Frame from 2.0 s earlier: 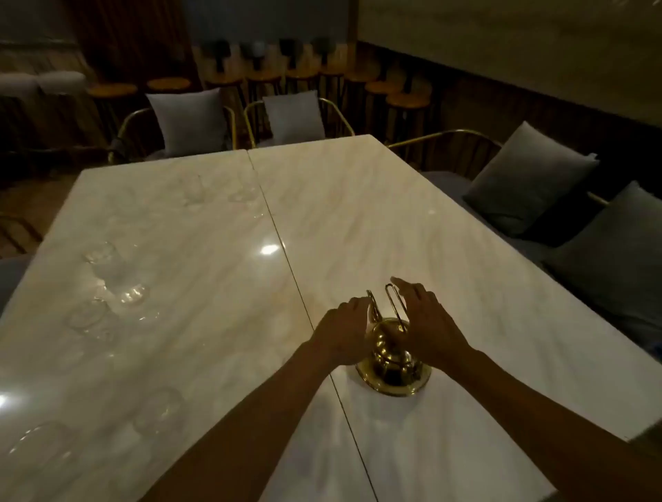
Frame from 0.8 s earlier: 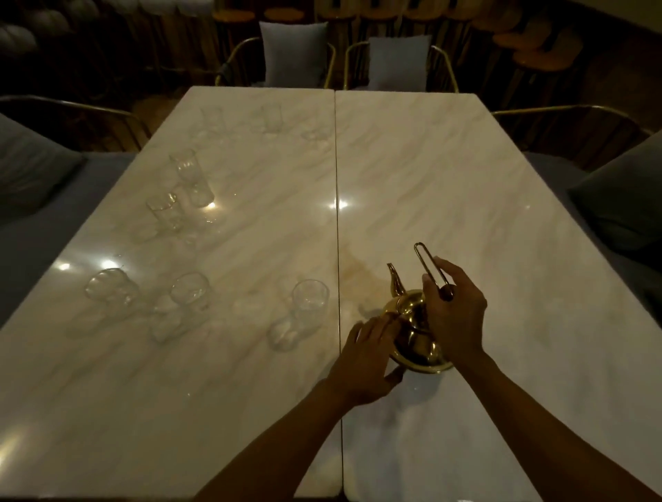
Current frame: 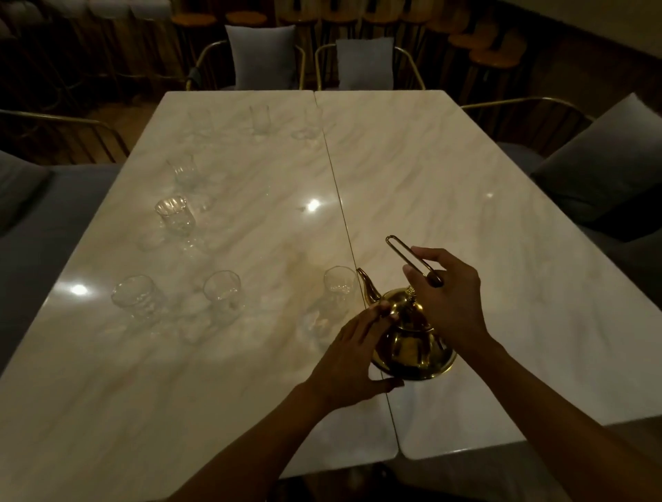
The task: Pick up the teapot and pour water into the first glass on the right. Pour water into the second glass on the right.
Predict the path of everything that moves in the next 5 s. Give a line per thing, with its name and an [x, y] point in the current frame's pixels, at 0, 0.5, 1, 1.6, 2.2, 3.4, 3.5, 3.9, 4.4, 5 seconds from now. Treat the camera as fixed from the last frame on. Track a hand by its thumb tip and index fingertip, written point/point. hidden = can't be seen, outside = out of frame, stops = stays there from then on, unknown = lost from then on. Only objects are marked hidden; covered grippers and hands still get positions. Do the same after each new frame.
gold metal teapot: [410, 334] [392, 336] [387, 333] [389, 336] [386, 336] [381, 346] [382, 347] [372, 349] [370, 341] [309, 366]
left hand: [406, 378]/[396, 310] [391, 364]/[373, 307] [386, 356]/[371, 304] [388, 360]/[372, 309] [383, 359]/[370, 307] [379, 369]/[365, 313] [379, 370]/[366, 314] [373, 372]/[365, 316] [367, 368]/[364, 307] [307, 389]/[295, 328]
right hand: [406, 265]/[413, 245] [380, 261]/[384, 245] [370, 256]/[375, 244] [370, 258]/[376, 246] [369, 254]/[375, 244] [361, 259]/[369, 246] [361, 260]/[370, 247] [367, 270]/[373, 257] [379, 267]/[393, 245] [300, 278]/[313, 254]

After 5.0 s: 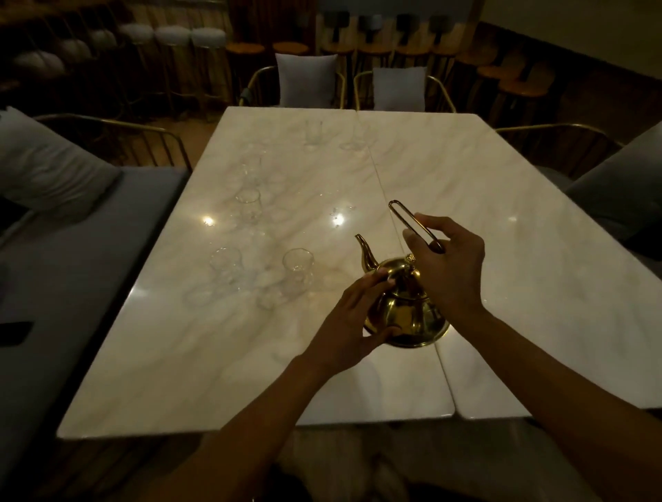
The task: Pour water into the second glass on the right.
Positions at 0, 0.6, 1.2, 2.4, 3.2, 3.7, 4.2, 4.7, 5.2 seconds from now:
gold metal teapot: [405, 302] [331, 305] [303, 300] [312, 295] [315, 292] [314, 293] [316, 295] stops
left hand: [398, 326]/[390, 276] [328, 325]/[326, 281] [303, 321]/[301, 277] [309, 311]/[302, 267] [312, 309]/[304, 265] [313, 310]/[302, 265] [313, 312]/[304, 268] [314, 314]/[304, 270] [313, 317]/[308, 276]
right hand: [407, 228]/[416, 212] [328, 234]/[336, 222] [297, 229]/[304, 220] [300, 226]/[310, 219] [301, 224]/[311, 217] [300, 224]/[309, 217] [300, 226]/[310, 219] [299, 227]/[309, 220] [307, 235]/[315, 225]

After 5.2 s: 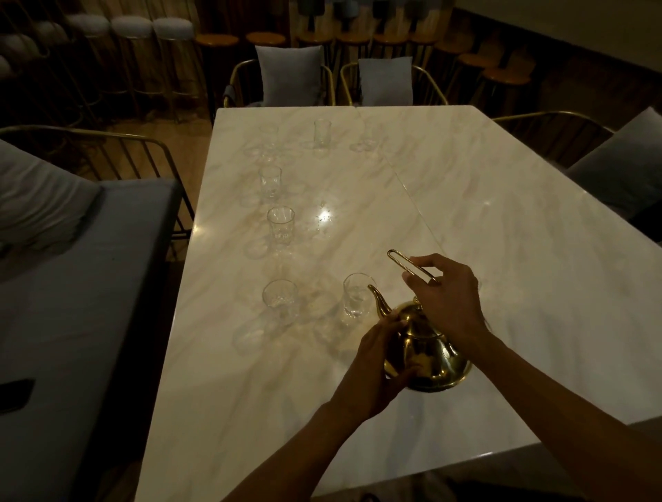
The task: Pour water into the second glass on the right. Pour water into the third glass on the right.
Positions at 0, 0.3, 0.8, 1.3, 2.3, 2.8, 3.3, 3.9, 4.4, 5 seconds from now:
gold metal teapot: [424, 346] [415, 346] [364, 371] [251, 431] [220, 392] [210, 371] [174, 323] [165, 319] [171, 319] [176, 319]
left hand: [423, 364]/[407, 317] [414, 369]/[398, 318] [361, 397]/[353, 339] [251, 457]/[258, 385] [216, 412]/[241, 355] [204, 394]/[238, 345] [169, 343]/[209, 306] [161, 334]/[198, 302] [166, 332]/[201, 300] [170, 331]/[207, 299]
right hand: [405, 271]/[410, 259] [410, 279]/[418, 260] [363, 298]/[374, 277] [258, 346]/[280, 321] [242, 323]/[264, 308] [235, 305]/[259, 296] [215, 268]/[230, 259] [218, 255]/[226, 252] [227, 253]/[238, 249] [232, 252]/[244, 249]

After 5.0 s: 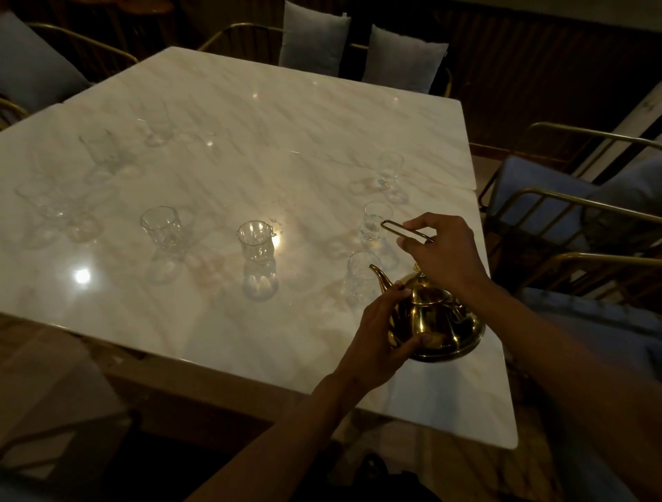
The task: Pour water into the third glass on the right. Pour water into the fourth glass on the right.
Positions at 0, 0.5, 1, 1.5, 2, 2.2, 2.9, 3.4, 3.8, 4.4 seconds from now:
gold metal teapot: [432, 317] [432, 316] [431, 317] [428, 317] [429, 318] [429, 321] [422, 322] [374, 342] [328, 323] [263, 297]
left hand: [427, 336]/[411, 290] [425, 335]/[408, 290] [424, 335]/[407, 289] [421, 335]/[405, 290] [422, 336]/[406, 290] [422, 339]/[406, 294] [421, 345]/[407, 294] [375, 367]/[357, 317] [332, 349]/[319, 300] [263, 323]/[268, 276]
right hand: [400, 235]/[402, 224] [398, 234]/[401, 223] [393, 235]/[398, 224] [391, 236]/[395, 224] [392, 237]/[396, 225] [393, 240]/[397, 228] [422, 250]/[428, 229] [367, 278]/[372, 255] [325, 262]/[334, 239] [266, 232]/[279, 213]

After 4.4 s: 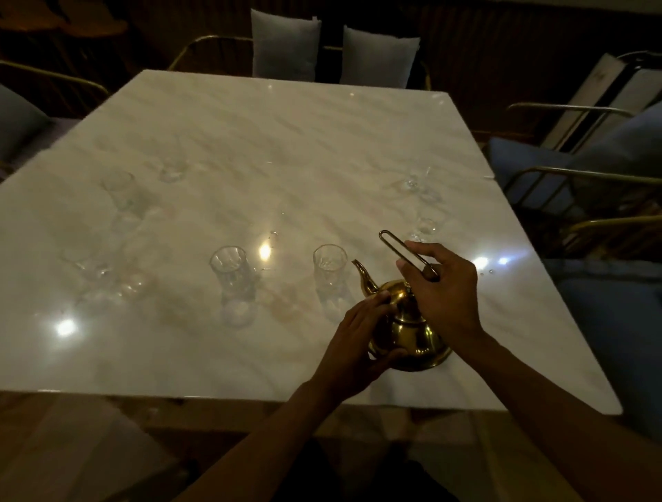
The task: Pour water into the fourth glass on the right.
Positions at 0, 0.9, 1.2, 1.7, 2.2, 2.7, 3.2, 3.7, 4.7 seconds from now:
gold metal teapot: [407, 325] [400, 302] [397, 297] [394, 295] [391, 295] [388, 294] [389, 294] [392, 296] [393, 299]
left hand: [406, 349]/[394, 301] [400, 321]/[385, 279] [398, 316]/[380, 276] [396, 311]/[376, 271] [394, 311]/[372, 270] [390, 308]/[370, 271] [391, 307]/[372, 269] [393, 307]/[373, 270] [395, 315]/[375, 277]
right hand: [401, 260]/[407, 239] [376, 229]/[378, 218] [366, 227]/[369, 216] [356, 224]/[360, 214] [352, 225]/[357, 214] [349, 223]/[353, 214] [349, 222]/[352, 213] [348, 225]/[352, 215] [358, 233]/[360, 223]

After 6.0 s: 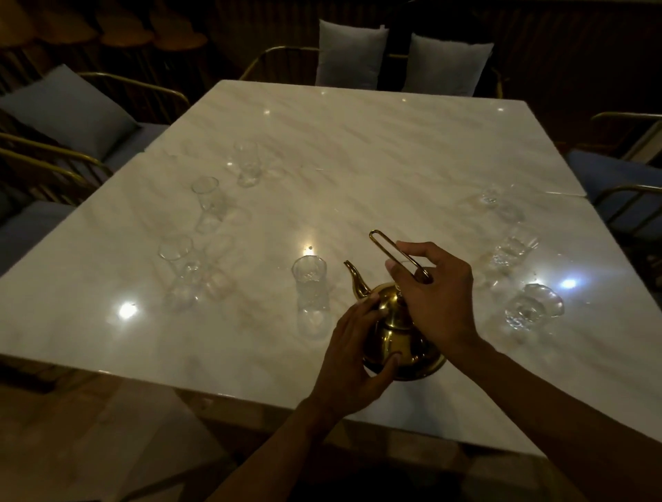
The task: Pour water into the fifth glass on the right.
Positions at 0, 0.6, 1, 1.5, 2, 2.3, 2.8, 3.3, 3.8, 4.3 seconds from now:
gold metal teapot: [400, 331] [312, 311] [309, 314] [326, 329] [332, 320] [335, 318] stops
left hand: [402, 354]/[384, 306] [315, 336]/[316, 287] [312, 336]/[313, 289] [328, 343]/[325, 306] [332, 327]/[326, 289] [335, 323]/[327, 287] [333, 320]/[325, 285] [332, 319]/[325, 285] [336, 320]/[325, 281] [338, 320]/[327, 281]
right hand: [390, 261]/[397, 240] [321, 239]/[332, 223] [313, 238]/[324, 223] [310, 249]/[318, 238] [307, 237]/[315, 227] stops

